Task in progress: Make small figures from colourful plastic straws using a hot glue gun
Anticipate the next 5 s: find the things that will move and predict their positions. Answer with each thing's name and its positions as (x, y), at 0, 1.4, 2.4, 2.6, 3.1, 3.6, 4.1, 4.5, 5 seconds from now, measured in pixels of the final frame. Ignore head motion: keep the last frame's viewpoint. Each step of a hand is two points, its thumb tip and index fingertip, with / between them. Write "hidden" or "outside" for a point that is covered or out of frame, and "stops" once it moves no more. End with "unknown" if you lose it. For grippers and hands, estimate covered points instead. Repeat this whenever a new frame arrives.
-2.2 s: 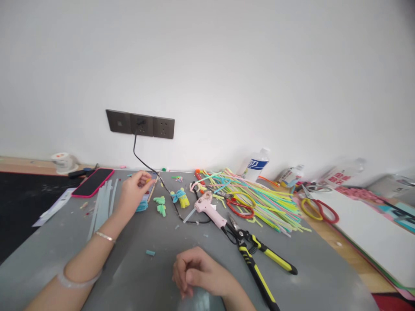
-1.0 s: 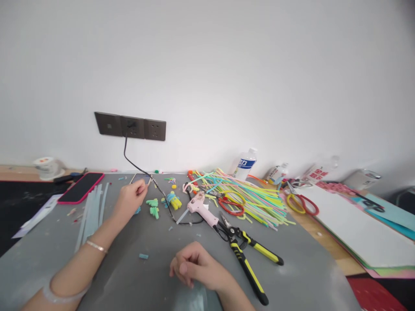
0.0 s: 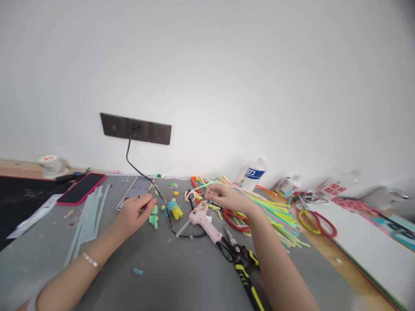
blue pipe-cleaner figure: (135, 217) (135, 217) (142, 211) (148, 205) (162, 203) (159, 218) (161, 215) (167, 213) (162, 220)
long bent blue pipe cleaner: hidden hidden hidden hidden (215, 185) (217, 188) (238, 181) (231, 183) (204, 203)
left hand: (154, 200)/(144, 213) (144, 192)/(138, 204) (142, 216)/(141, 212) (151, 211)/(150, 205) (161, 196)/(164, 190) (170, 220)/(162, 210) (169, 211)/(165, 205) (170, 207)/(171, 204) (179, 229)/(178, 222)
right hand: (204, 195)/(210, 202) (213, 200)/(223, 207) (218, 190)/(220, 203) (218, 189)/(220, 203) (219, 188)/(219, 200) (224, 198)/(216, 197) (243, 176)/(237, 180) (236, 176)/(232, 180) (211, 209)/(208, 213)

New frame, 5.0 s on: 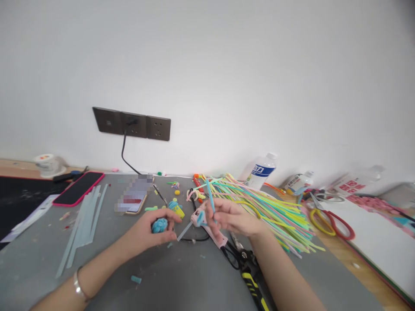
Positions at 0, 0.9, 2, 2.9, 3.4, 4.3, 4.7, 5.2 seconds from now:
blue pipe-cleaner figure: (160, 225) (157, 224) (154, 219) (153, 220) (151, 223) (148, 228) (146, 225) (146, 224)
long bent blue pipe cleaner: (206, 207) (185, 224) (177, 215) (173, 224) (176, 225) (218, 183) (214, 185) (211, 189)
left hand: (178, 235)/(178, 226) (177, 229)/(170, 229) (174, 219)/(166, 224) (171, 217)/(172, 213) (168, 221)/(170, 228) (161, 205)/(159, 225) (160, 203)/(159, 222) (160, 201)/(165, 213)
right hand: (215, 215)/(211, 217) (191, 234)/(190, 240) (195, 219)/(193, 232) (204, 207)/(204, 224) (197, 208)/(198, 225) (225, 185)/(222, 182) (227, 189)/(223, 187) (221, 191)/(220, 191)

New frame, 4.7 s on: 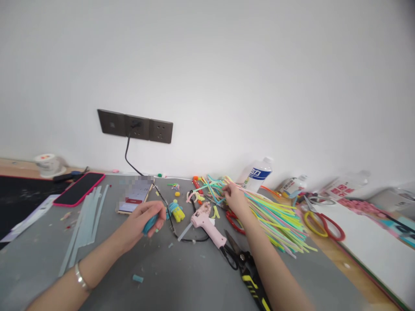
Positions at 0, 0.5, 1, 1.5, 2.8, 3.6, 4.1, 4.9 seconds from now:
blue pipe-cleaner figure: (150, 224) (151, 222) (151, 223) (153, 225) (160, 235) (157, 225) stops
short blue pipe cleaner: hidden hidden hidden (237, 181) (181, 236) (185, 234) (181, 224) (185, 228)
left hand: (163, 203)/(161, 221) (163, 201)/(167, 213) (163, 201)/(168, 212) (171, 211)/(173, 219) (182, 236)/(175, 245) (177, 215)/(172, 222) (181, 227)/(175, 233) (177, 217)/(173, 223)
right hand: (226, 191)/(222, 189) (220, 193)/(219, 194) (223, 194)/(222, 193) (244, 187)/(238, 186) (190, 229)/(182, 234) (180, 223)/(186, 229) (183, 218)/(181, 223) (183, 218)/(190, 228)

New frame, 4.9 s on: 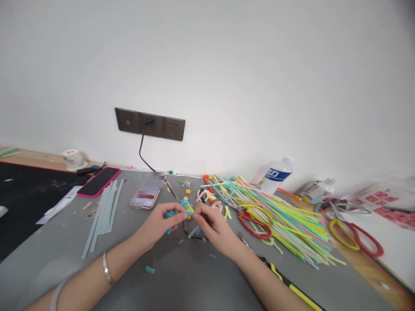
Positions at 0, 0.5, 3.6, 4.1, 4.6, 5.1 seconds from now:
blue pipe-cleaner figure: (169, 219) (174, 229) (169, 221) stops
short blue pipe cleaner: (196, 225) (192, 232) (188, 217) (188, 218) (188, 219) (190, 221)
left hand: (188, 213)/(184, 219) (194, 237)/(187, 241) (186, 209)/(177, 220) (185, 208)/(177, 218) (188, 208)/(180, 218) (187, 210)/(183, 221)
right hand: (194, 215)/(201, 225) (193, 225)/(202, 236) unknown

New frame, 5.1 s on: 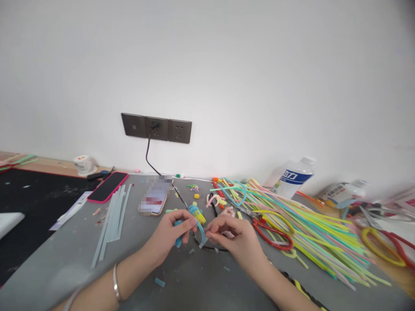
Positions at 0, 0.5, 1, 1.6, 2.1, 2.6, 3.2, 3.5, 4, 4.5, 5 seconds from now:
blue pipe-cleaner figure: (178, 232) (182, 236) (184, 237) (183, 237) (181, 232) (185, 239) stops
short blue pipe cleaner: (200, 231) (203, 231) (204, 239) (203, 241) (203, 229) (206, 243) (202, 236) (203, 234) (204, 246) (204, 237) (204, 232)
left hand: (197, 218)/(193, 230) (206, 234)/(196, 240) (204, 229)/(196, 240) (206, 241)/(197, 248) (200, 225)/(193, 240) (208, 247)/(199, 250) (204, 231)/(196, 240) (205, 232)/(194, 240) (207, 237)/(199, 246) (208, 231)/(199, 245) (205, 228)/(198, 241)
right hand: (205, 232)/(213, 236) (205, 227)/(208, 239) (202, 237)/(203, 249) (204, 236)/(209, 251) (204, 237)/(204, 251) (209, 234)/(220, 250) (199, 244)/(199, 264) (202, 236)/(201, 238) (202, 242)/(207, 244) (204, 237)/(210, 240) (204, 235)/(207, 235)

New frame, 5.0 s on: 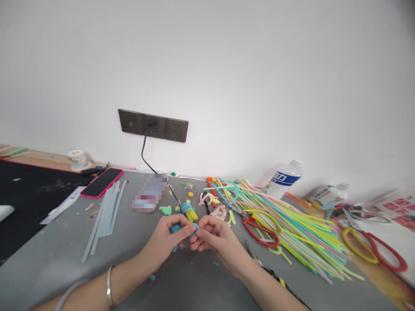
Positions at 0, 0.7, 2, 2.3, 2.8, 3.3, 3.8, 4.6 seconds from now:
blue pipe-cleaner figure: (175, 232) (182, 227) (177, 229) (176, 229) (176, 233) (176, 236) stops
short blue pipe cleaner: (195, 228) (196, 232) (195, 232) (194, 231) (195, 233) (195, 240) (197, 240) (197, 234)
left hand: (196, 224)/(189, 237) (181, 237)/(191, 203) (191, 226)/(191, 230) (196, 229)/(190, 236) (199, 232)/(188, 239) (199, 239)/(190, 242) (200, 240)/(192, 243) (200, 230)/(192, 234)
right hand: (195, 230)/(198, 231) (198, 230)/(201, 237) (197, 232)/(202, 234) (193, 235)/(199, 237) (190, 240)/(188, 228) (195, 244)/(185, 237) (191, 246)/(190, 240) (194, 240)/(197, 237)

